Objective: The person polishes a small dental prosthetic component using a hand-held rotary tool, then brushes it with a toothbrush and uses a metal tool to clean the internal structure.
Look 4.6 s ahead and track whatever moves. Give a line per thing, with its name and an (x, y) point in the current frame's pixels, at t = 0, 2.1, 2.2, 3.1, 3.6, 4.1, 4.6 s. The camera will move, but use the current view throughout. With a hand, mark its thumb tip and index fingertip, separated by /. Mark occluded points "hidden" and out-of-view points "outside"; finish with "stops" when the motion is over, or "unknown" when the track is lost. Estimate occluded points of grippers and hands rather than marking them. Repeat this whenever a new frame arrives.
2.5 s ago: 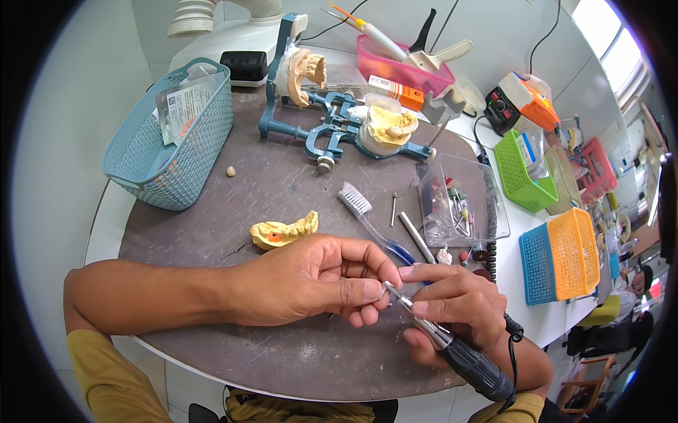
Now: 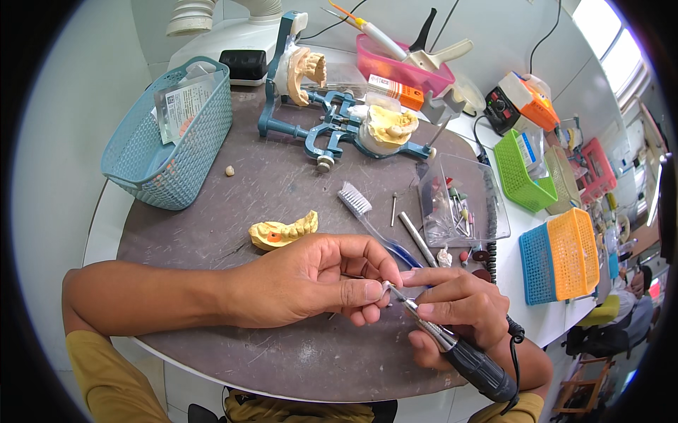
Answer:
black and silver rotary handpiece: (457, 351) (456, 349) (456, 348) (452, 349) (467, 337) (458, 329) (464, 319)
right hand: (404, 334)/(421, 307) (403, 331)/(420, 305) (405, 330)/(422, 306) (400, 333)/(418, 306) (405, 325)/(422, 305) (402, 304)/(420, 284) (403, 298)/(419, 275)

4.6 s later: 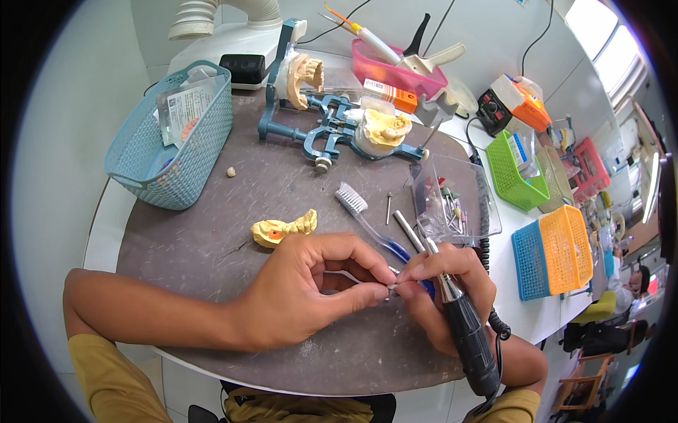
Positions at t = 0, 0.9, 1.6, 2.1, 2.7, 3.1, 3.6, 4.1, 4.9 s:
black and silver rotary handpiece: (459, 311) (465, 318) (450, 339) (447, 337) (442, 336) stops
small white dental crown component: (391, 288) (386, 277) (380, 278) (381, 281) (381, 279) (384, 277) stops
left hand: (378, 295)/(386, 283) (377, 284)/(389, 265) (373, 287)/(386, 276) (373, 289)/(387, 278) (376, 287)/(390, 272) (376, 285)/(387, 273) stops
right hand: (399, 293)/(414, 269) (405, 308)/(422, 266) (398, 323)/(425, 301) (395, 321)/(415, 299) (392, 320)/(411, 298) unknown

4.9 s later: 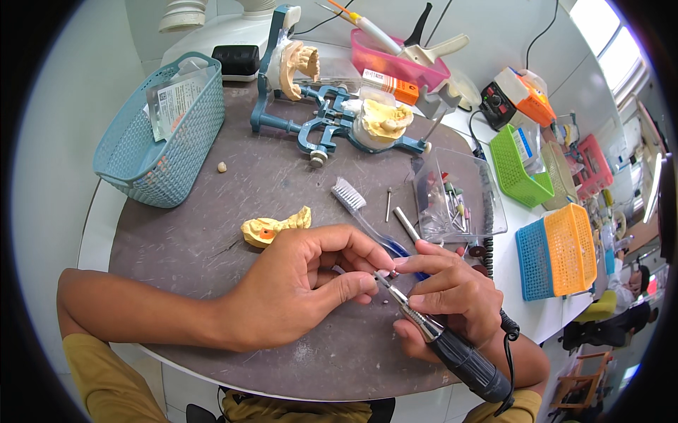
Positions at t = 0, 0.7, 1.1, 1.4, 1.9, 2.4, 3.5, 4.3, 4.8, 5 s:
black and silver rotary handpiece: (442, 341) (446, 336) (459, 329) (447, 327) (451, 327) (452, 328) (447, 324) (480, 335) (449, 361) (449, 359)
small white dental crown component: (381, 275) (377, 275) (383, 283) (387, 293) (394, 294) (395, 294) (386, 295) (386, 288) (384, 307) (383, 303)
left hand: (377, 284)/(385, 269) (375, 282)/(385, 265) (377, 297)/(377, 269) (378, 307)/(376, 281) (380, 304)/(382, 284) (376, 307)/(380, 288) (379, 310)/(387, 289) (376, 289)/(378, 273) (369, 310)/(370, 296) (372, 306)/(370, 294)
right hand: (391, 320)/(412, 301) (394, 319)/(418, 298) (399, 319)/(408, 298) (394, 304)/(400, 290) (397, 302)/(404, 286) (401, 301)/(407, 286) (389, 300)/(405, 280) (425, 314)/(429, 275) (391, 345)/(425, 321) (390, 344)/(427, 318)

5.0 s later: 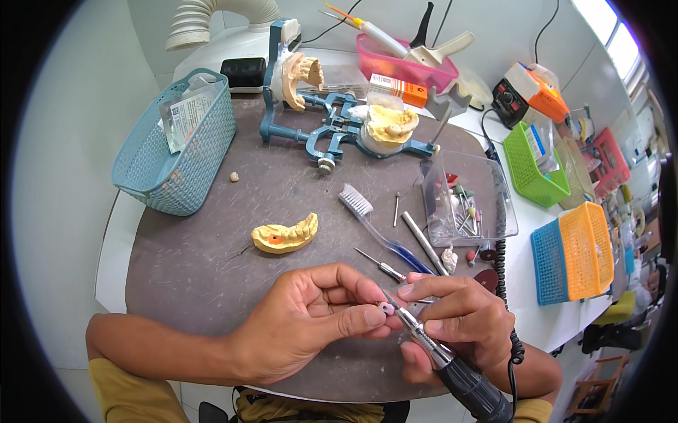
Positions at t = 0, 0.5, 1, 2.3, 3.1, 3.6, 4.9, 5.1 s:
left hand: (374, 310)/(374, 299) (371, 309)/(373, 298) (374, 309)/(380, 293) (375, 311)/(375, 297) (374, 309)/(372, 297) (374, 310)/(371, 295) (372, 302)/(384, 286) (372, 303)/(385, 287)

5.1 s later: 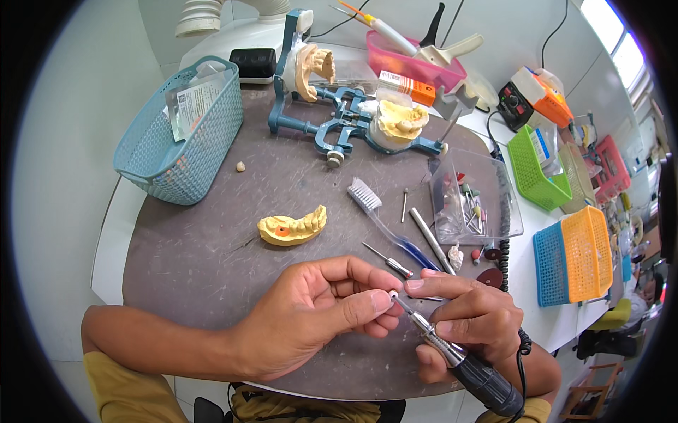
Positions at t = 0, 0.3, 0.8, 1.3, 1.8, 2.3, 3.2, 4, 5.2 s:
black and silver rotary handpiece: (461, 362) (461, 361) (466, 359) (464, 361) (475, 356) (469, 360) (467, 361) (467, 362) (471, 356)

